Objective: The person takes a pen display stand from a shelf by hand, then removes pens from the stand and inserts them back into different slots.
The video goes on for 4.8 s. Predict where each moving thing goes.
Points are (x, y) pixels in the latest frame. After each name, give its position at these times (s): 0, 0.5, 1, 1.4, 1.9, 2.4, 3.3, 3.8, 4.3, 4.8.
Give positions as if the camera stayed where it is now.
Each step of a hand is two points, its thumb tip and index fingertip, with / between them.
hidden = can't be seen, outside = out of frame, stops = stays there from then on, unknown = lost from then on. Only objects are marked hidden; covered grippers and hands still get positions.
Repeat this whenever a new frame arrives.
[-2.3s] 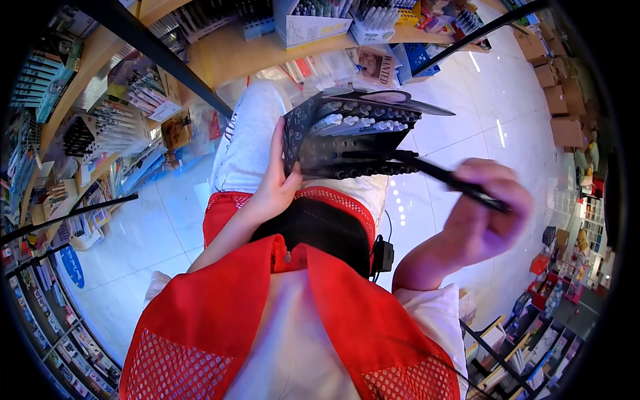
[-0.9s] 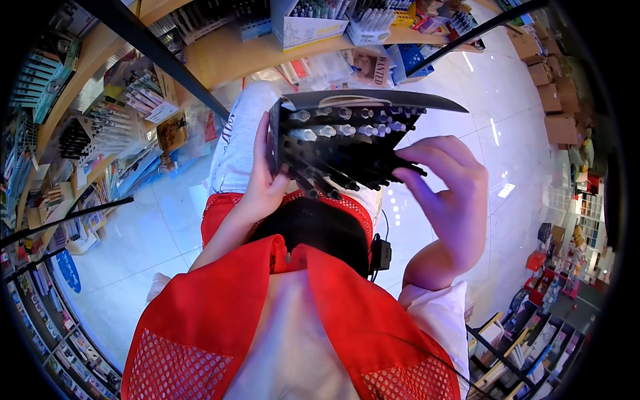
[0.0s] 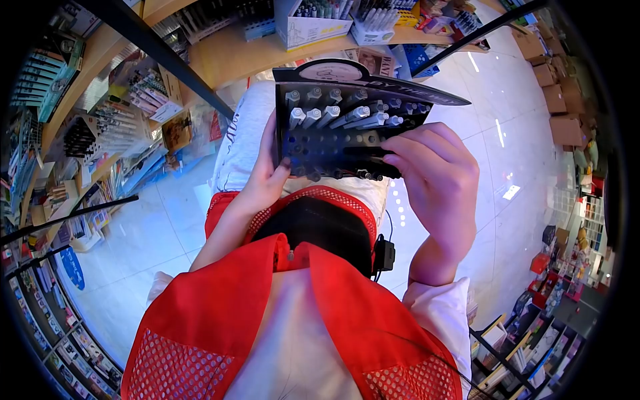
black pen display stand: (342, 130) (334, 126) (336, 136) (334, 136) (329, 143) (321, 141) (323, 99) (344, 120) (341, 149) (334, 145)
black pen: (370, 152) (358, 149) (370, 146) (363, 159) (316, 163) (311, 151) hidden hidden hidden hidden
black pen: hidden hidden hidden hidden hidden hidden (384, 134) (427, 138) (367, 182) (331, 164)
white pen: (372, 121) (373, 118) hidden hidden hidden hidden (349, 85) hidden hidden hidden
left hand: (283, 166)/(276, 114) (273, 155)/(273, 136) (276, 165)/(266, 111) (280, 164)/(267, 112) (285, 170)/(276, 114) (277, 168)/(266, 112) (273, 150)/(279, 116) (281, 162)/(278, 118) (273, 172)/(266, 118) (270, 167)/(256, 117)
right hand: (392, 159)/(394, 148) (377, 157)/(380, 145) (394, 147)/(395, 136) (377, 166)/(387, 152) (335, 172)/(335, 156) (342, 167)/(330, 145) (402, 147)/(415, 132) (417, 137)/(430, 131) (355, 189)/(374, 172) (351, 188)/(359, 178)

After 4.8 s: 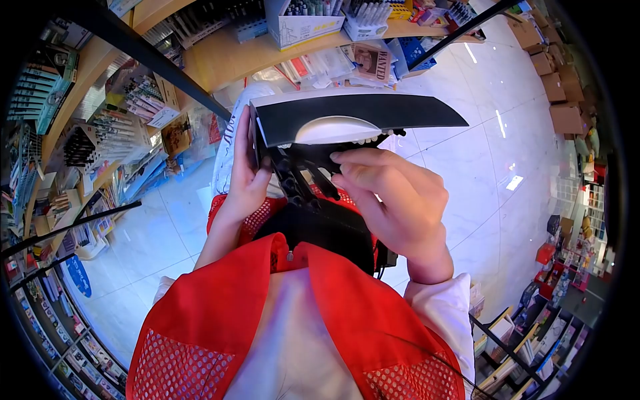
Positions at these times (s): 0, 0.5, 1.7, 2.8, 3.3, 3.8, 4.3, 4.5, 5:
black pen display stand: (330, 142) (325, 140) (329, 114) (331, 139) (325, 140) (333, 127) (332, 129) (330, 126) (338, 131)
black pen: (322, 162) (296, 163) hidden hidden hidden hidden hidden hidden hidden
black pen: hidden hidden (366, 138) (326, 153) (307, 151) hidden hidden hidden hidden
black pen: hidden hidden hidden hidden hidden hidden (360, 163) (363, 159) (373, 156)
white pen: hidden hidden (357, 115) (376, 129) (373, 127) (371, 125) (367, 133) (368, 132) (377, 135)
white pen: hidden hidden (338, 108) hidden hidden (356, 123) (351, 129) (351, 127) (359, 132)
white pen: hidden hidden (326, 109) hidden hidden (339, 120) (336, 126) (334, 122) (343, 128)
white pen: hidden hidden (307, 107) hidden hidden (317, 117) (314, 121) (311, 117) (317, 122)
left hand: (267, 167)/(251, 118) (266, 166)/(248, 111) (274, 160)/(279, 129) (275, 170)/(267, 119) (269, 171)/(260, 111) (274, 165)/(273, 126) stops
right hand: (344, 185)/(351, 174) (327, 190)/(323, 179) (377, 141)/(374, 126) (337, 165)/(342, 153) (331, 166)/(326, 150) (418, 158)/(431, 141) (368, 173)/(370, 157) (374, 169)/(376, 157) (386, 166)/(388, 151)

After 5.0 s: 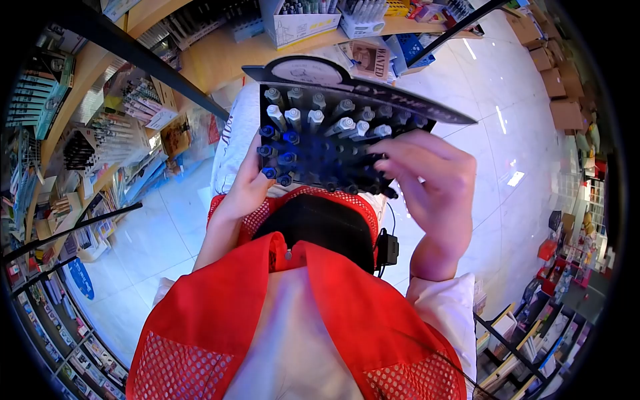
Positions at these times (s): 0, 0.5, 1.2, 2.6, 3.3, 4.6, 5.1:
black pen display stand: (335, 130) (340, 129) (338, 127) (322, 109) (338, 139) (332, 133) (325, 134)
black pen: hidden hidden hidden (369, 162) (351, 160) hidden hidden
white pen: (375, 133) (377, 130) (377, 126) (355, 105) (384, 136) (347, 126) (339, 125)
white pen: (356, 130) (360, 126) (362, 123) (332, 103) (367, 133) hidden hidden
white pen: (340, 127) (344, 123) (344, 121) (312, 100) (351, 130) hidden hidden
white pen: (314, 121) (320, 117) (320, 116) (290, 99) (328, 130) hidden hidden
left hand: (272, 168)/(272, 125) (277, 165)/(273, 121) (271, 169)/(270, 123) (267, 158)/(274, 134) (281, 160)/(274, 127) (281, 161)/(269, 114) (276, 160)/(267, 110)
right hand: (382, 165)/(383, 150) (391, 159)/(390, 145) (387, 156)/(382, 145) (369, 170)/(376, 154) (356, 169)/(362, 154) (356, 136)/(365, 131) (347, 132)/(360, 130)

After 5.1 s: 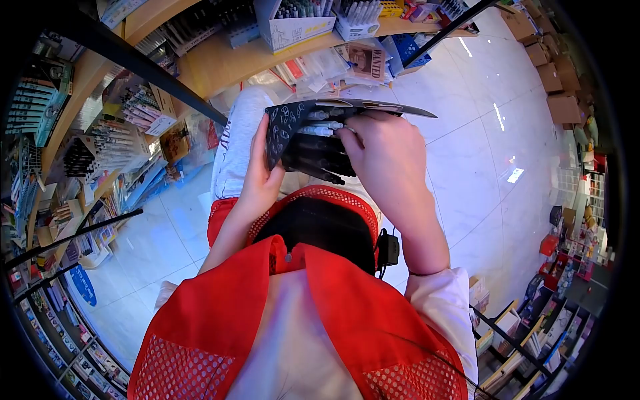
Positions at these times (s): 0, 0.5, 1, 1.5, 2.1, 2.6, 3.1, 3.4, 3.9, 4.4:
black pen display stand: (322, 137) (308, 105) (297, 91) (295, 88) (316, 101) (322, 109) (311, 99) (307, 97) (311, 103) (317, 109)
white pen: (335, 127) (438, 126) (377, 133) (363, 109) (371, 150) (381, 156) (377, 144) (375, 143) (380, 142) (385, 146)
white pen: hidden (331, 100) (317, 77) (314, 64) (342, 106) (355, 104) (423, 132) (406, 132) (378, 125) (369, 134)
white pen: hidden (316, 99) (299, 81) (295, 71) (331, 98) (340, 106) (319, 93) (315, 91) (321, 95) (329, 102)
white pen: hidden (304, 98) (283, 82) (278, 71) (320, 93) (329, 102) (304, 93) (299, 91) (308, 94) (317, 99)
left hand: (274, 164)/(264, 115) (263, 151)/(265, 126) (250, 151)/(255, 123) (250, 151)/(252, 120) (263, 156)/(259, 122) (271, 157)/(265, 122) (261, 151)/(270, 131) (259, 154)/(266, 131) (263, 160)/(260, 125) (267, 159)/(255, 121)
right hand: (343, 134)/(355, 131) (459, 133)/(468, 123) (379, 132)/(390, 121) (370, 107)/(383, 91) (351, 91)/(361, 84) (361, 85)/(373, 69) (446, 115)/(454, 116) (416, 117)/(435, 120) (381, 108)/(396, 106) (376, 126)/(386, 119)

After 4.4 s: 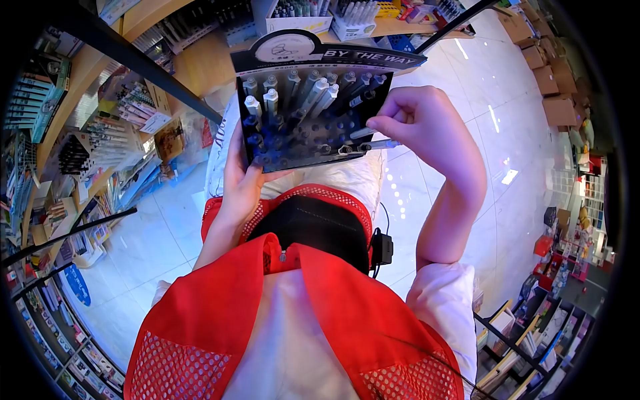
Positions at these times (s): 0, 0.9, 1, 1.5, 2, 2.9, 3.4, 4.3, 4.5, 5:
black pen display stand: (312, 107) (327, 130) (328, 138) (333, 136) (324, 128) (322, 116) (324, 117) (312, 108) stops
white pen: (380, 145) (381, 166) (384, 174) hidden hidden hidden (367, 162) (373, 154) stops
white pen: (364, 132) (381, 153) (384, 161) hidden hidden hidden hidden (375, 136) stops
black pen: hidden (397, 129) (388, 139) (350, 160) (359, 139) hidden hidden hidden hidden hidden
white pen: (325, 100) (352, 123) (358, 131) (356, 128) (346, 122) (339, 112) (347, 111) (390, 127) (378, 127) (375, 120)
white pen: (313, 97) hidden hidden hidden (330, 122) (327, 107) (329, 107) (306, 104) stops
left hand: (262, 156)/(250, 118) (271, 166)/(260, 117) (276, 165)/(264, 117) (276, 162)/(266, 122) (272, 167)/(263, 124) (272, 156)/(273, 130) (271, 156)/(269, 125) (262, 156)/(262, 124) (259, 150)/(268, 132) (264, 157)/(261, 124)
right hand: (372, 123)/(381, 117) (396, 132)/(411, 117) (394, 141)/(410, 127) (357, 172)/(365, 159) (366, 145)/(376, 136) (364, 127)/(365, 105) (352, 119)/(357, 105) (407, 123)/(417, 118) (393, 119)/(398, 113) (390, 101)/(396, 96)

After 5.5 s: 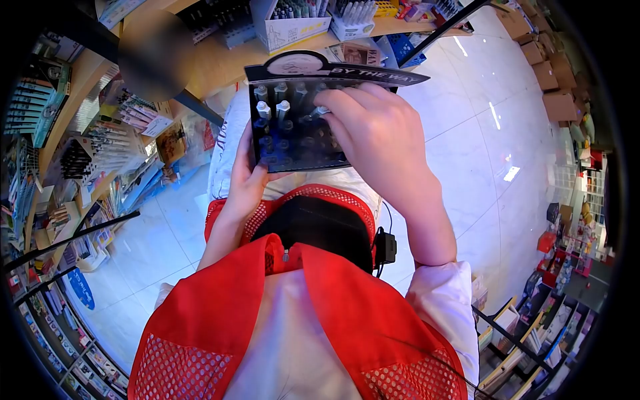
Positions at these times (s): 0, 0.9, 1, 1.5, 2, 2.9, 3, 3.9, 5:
black pen display stand: (315, 117) (306, 116) (311, 121) (317, 125) (316, 120) (325, 115) (326, 115) (317, 124) (319, 130)
white pen: (372, 121) (365, 126) (368, 131) (374, 136) (373, 133) (368, 136) (368, 137) (368, 132) hidden
white pen: (317, 113) (446, 135) (433, 127) (379, 123) (373, 123) (366, 125) (366, 126) (370, 120) hidden
black pen: (356, 102) (351, 108) (357, 113) (367, 118) (364, 116) (371, 114) (371, 114) (368, 145) (346, 118)
left hand: (266, 164)/(255, 122) (260, 161)/(254, 129) (261, 161)/(255, 129) (264, 164)/(257, 126) (268, 160)/(259, 123) (270, 157)/(268, 127) (270, 159)/(268, 127) (269, 163)/(255, 123) (267, 157)/(252, 127)
right hand: (337, 122)/(336, 112) (472, 138)/(486, 133) (448, 128)/(464, 125) (396, 122)/(403, 114) (392, 122)/(395, 117) (375, 117)/(387, 107) (374, 118)/(384, 109) (390, 132)/(397, 132) (372, 116)/(380, 124)

